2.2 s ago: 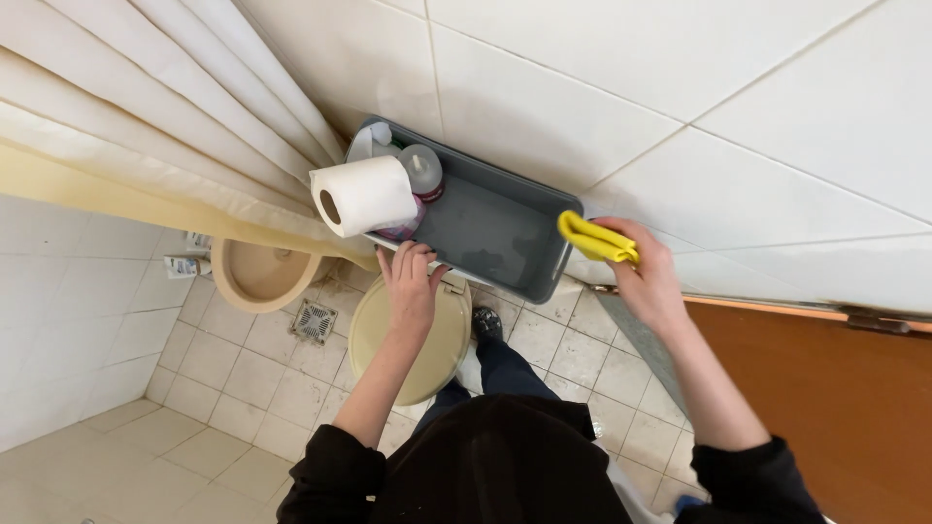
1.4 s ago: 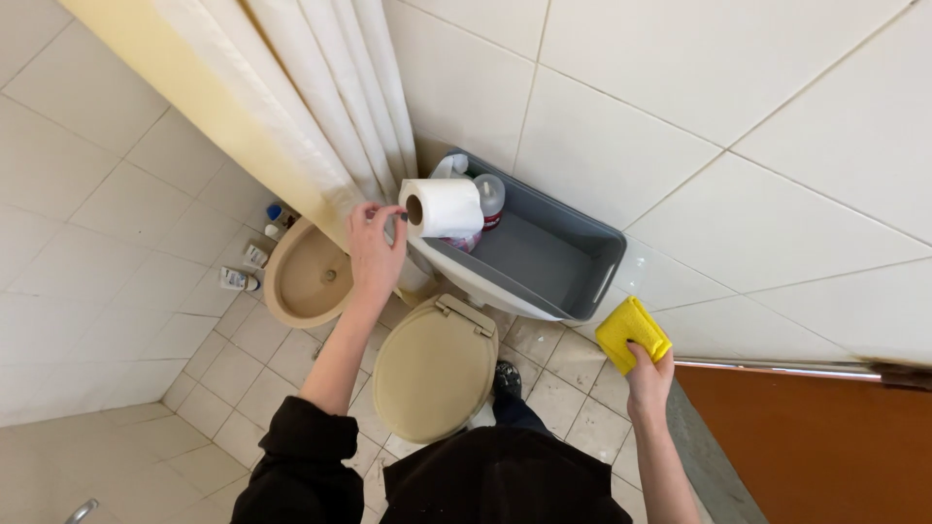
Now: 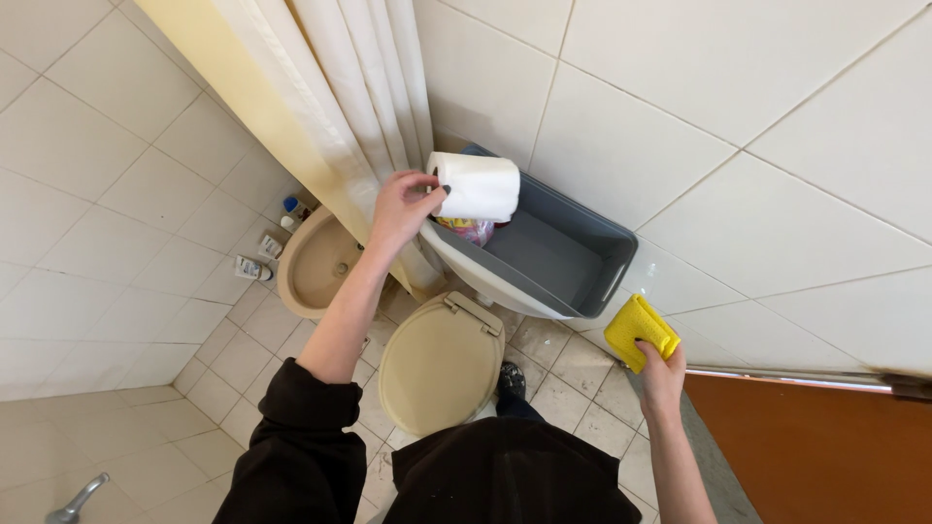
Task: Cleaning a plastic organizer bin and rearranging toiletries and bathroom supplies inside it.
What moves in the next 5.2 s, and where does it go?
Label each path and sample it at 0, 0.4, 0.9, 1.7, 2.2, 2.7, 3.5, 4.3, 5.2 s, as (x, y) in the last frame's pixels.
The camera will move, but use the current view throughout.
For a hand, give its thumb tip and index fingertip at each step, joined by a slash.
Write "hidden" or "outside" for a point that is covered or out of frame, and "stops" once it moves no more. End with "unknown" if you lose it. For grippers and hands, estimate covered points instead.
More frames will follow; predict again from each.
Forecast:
yellow cleaning cloth: (641, 332) (637, 333) (634, 335) (648, 328) (613, 320) (613, 319) (608, 324) (614, 316) (612, 312)
white toilet paper roll: (475, 188) (555, 213) (575, 246) (578, 261) (578, 261) (576, 264) (573, 276) (563, 283) (580, 258)
left hand: (440, 193)/(434, 185) (540, 209)/(529, 208) (577, 241)/(563, 231) (505, 288)/(512, 265) (498, 271)/(499, 268) (504, 271)/(504, 268) (565, 268)/(568, 237) (547, 269)/(556, 240) (554, 249)/(549, 221)
right hand: (642, 342)/(654, 326) (639, 344)/(653, 327) (633, 346)/(650, 324) (635, 340)/(656, 316) (584, 320)/(624, 310) (586, 321)/(622, 305) (586, 326)/(618, 304) (591, 321)/(622, 303) (592, 311)/(623, 301)

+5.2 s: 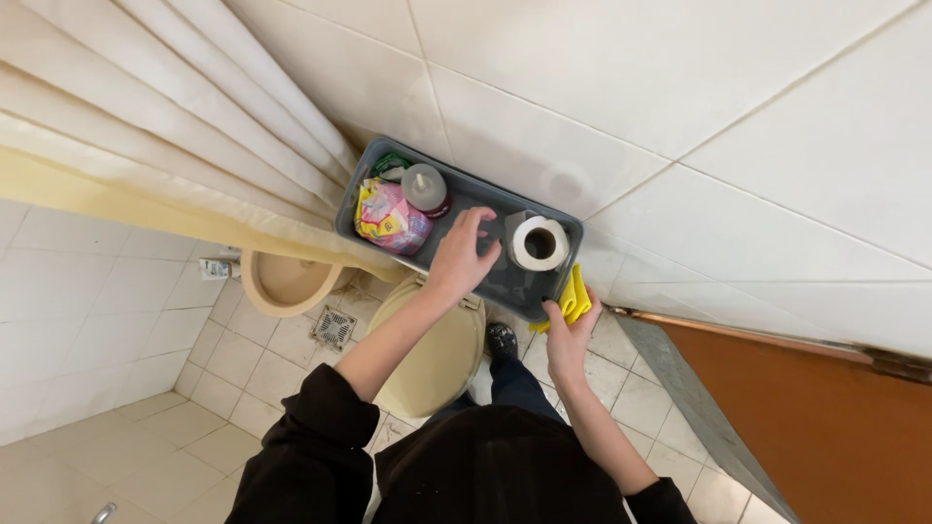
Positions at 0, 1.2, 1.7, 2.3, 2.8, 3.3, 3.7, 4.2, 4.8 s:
yellow cleaning cloth: (572, 298) (575, 299) (571, 298) (578, 297) (577, 291) (586, 287) (574, 286) (471, 369) (465, 363)
pump bottle with red soap: (425, 189) (429, 190) (479, 259) stops
pink and yellow package: (390, 217) (390, 217) (390, 217) (386, 207) (395, 206) (385, 204) (295, 232) (339, 348) (405, 341)
left hand: (499, 245)/(490, 216) (442, 213)/(420, 168) (487, 286)/(477, 235) (410, 234)/(363, 199) (406, 234)/(367, 199) (389, 221)/(355, 184) (284, 254)/(247, 223) (348, 357)/(318, 345) (419, 360)/(397, 339)
right hand: (551, 302)/(584, 284) (577, 302)/(596, 282) (573, 299)/(590, 278) (581, 302)/(601, 279) (581, 297)/(602, 274) (591, 298)/(616, 273) (576, 302)/(602, 271) (476, 382)/(485, 355) (466, 372)/(473, 350)

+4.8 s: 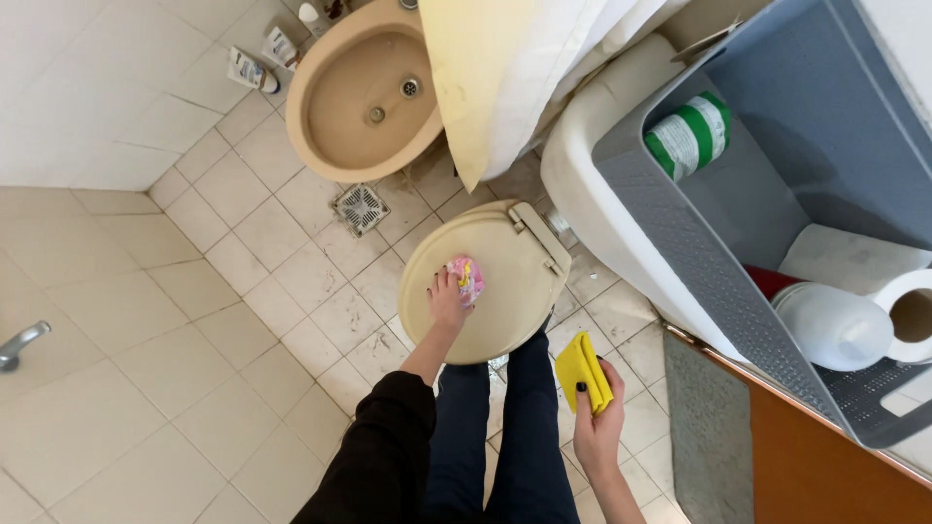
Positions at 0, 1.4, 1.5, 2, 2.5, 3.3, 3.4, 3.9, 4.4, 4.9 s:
yellow cleaning cloth: (582, 373) (862, 400) (864, 403) (886, 411) (748, 429) (579, 339) (582, 340) (639, 349) (873, 180) (726, 175)
green and white packet: (687, 137) (640, 132) (632, 137) (753, 137) (440, 302) (450, 297) (452, 297) (462, 310) stops
left hand: (469, 307)/(454, 272) (618, 150)/(608, 99) (614, 128)/(604, 101) (746, 192)/(709, 99) (463, 298)/(437, 276) (462, 291)/(430, 289) (463, 295)/(432, 288) (466, 269)/(450, 258) (815, 75)/(858, 8) (747, 55)/(789, 1)
right hand: (582, 386)/(600, 361) (872, 435)/(904, 380) (873, 435)/(904, 380) (897, 441)/(927, 386) (767, 453)/(789, 400) (585, 347)/(597, 320) (587, 349)/(600, 322) (646, 374)/(670, 328) (874, 198)/(909, 142) (715, 176)/(753, 163)

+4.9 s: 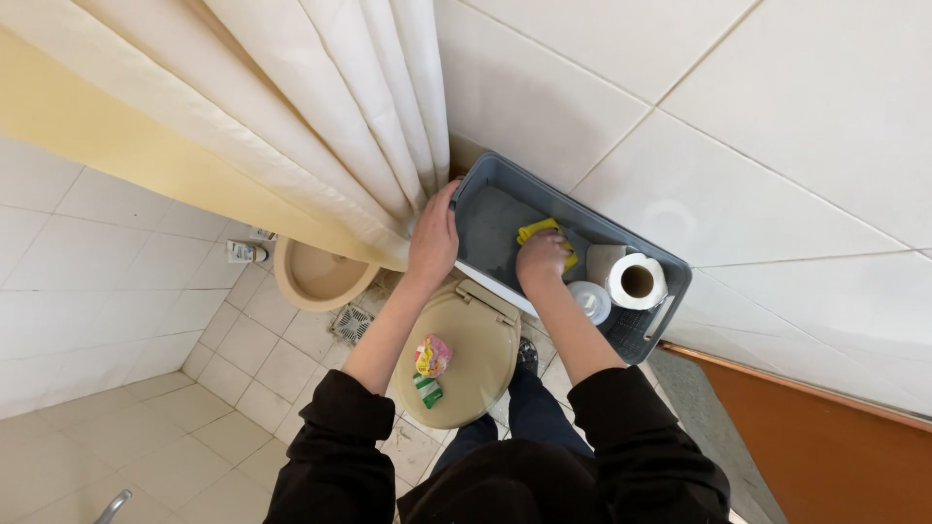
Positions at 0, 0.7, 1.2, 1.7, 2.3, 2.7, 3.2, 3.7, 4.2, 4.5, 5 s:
yellow cleaning cloth: (545, 239) (533, 235) (497, 209) (498, 209) (517, 223) (494, 211) (485, 227) (484, 234) (515, 249) (495, 218) (506, 240)
right hand: (537, 242)/(559, 226) (515, 243)/(538, 219) (479, 219)/(498, 189) (501, 235)/(501, 196) (498, 230)/(516, 202) (483, 231)/(482, 197) (486, 250)/(466, 229) (490, 253)/(473, 258) (522, 263)/(507, 272) (501, 218)/(478, 216) (525, 261)/(499, 235)

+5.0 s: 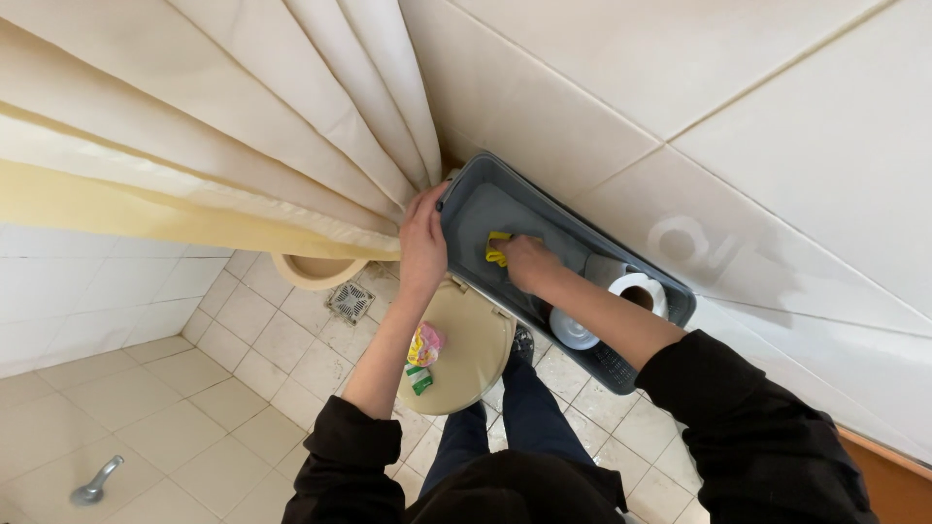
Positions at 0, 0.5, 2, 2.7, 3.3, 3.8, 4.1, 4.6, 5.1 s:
yellow cleaning cloth: (499, 249) (489, 264) (466, 239) (507, 252) (532, 324) (501, 358) (492, 356) (449, 373) (521, 278)
left hand: (433, 211)/(444, 183) (435, 209)/(445, 181) (429, 219)/(437, 193) (429, 222)/(437, 196) (482, 341)/(489, 290) (459, 392)/(450, 365) (448, 368)/(435, 338) (433, 342)/(433, 308) (450, 254)/(448, 217)
right hand: (518, 272)/(492, 243) (501, 264)/(487, 240) (475, 255)/(450, 240) (515, 256)/(499, 229) (562, 307)/(545, 259) (536, 330)/(518, 289) (532, 354)/(545, 312) (487, 390)/(514, 325) (547, 285)/(523, 264)

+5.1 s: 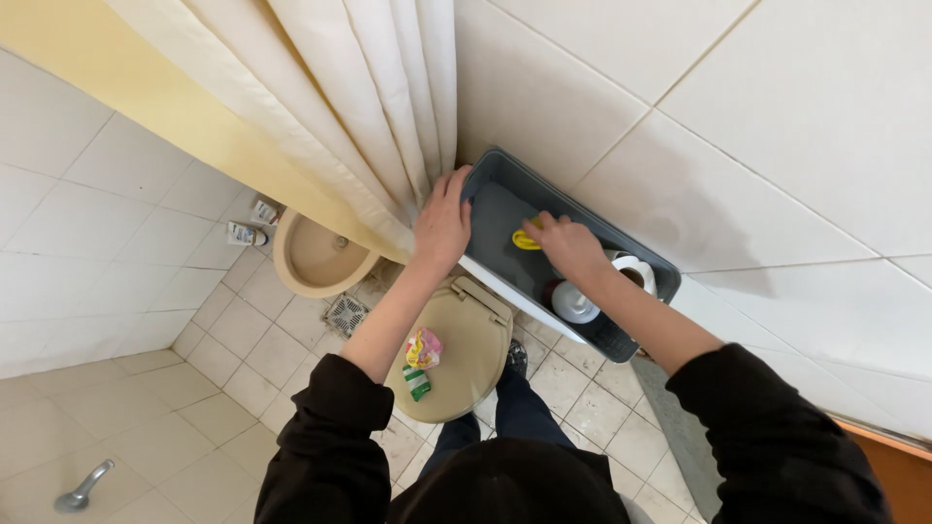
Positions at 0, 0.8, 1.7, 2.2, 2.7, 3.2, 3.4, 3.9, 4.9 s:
yellow cleaning cloth: (527, 236) (546, 246) (539, 241) (531, 229) (499, 212) (497, 207) (489, 209) (469, 214) (496, 206)
left hand: (466, 204)/(466, 168) (442, 205)/(458, 163) (445, 206)/(458, 166) (449, 202)/(460, 163) stops
right hand: (551, 241)/(529, 223) (521, 249)/(538, 239) (529, 245)/(537, 217) (511, 240)/(525, 210) (481, 225)/(486, 192) (501, 216)/(498, 189) (486, 220)/(480, 189) (477, 208)/(478, 197) (498, 218)/(485, 191)

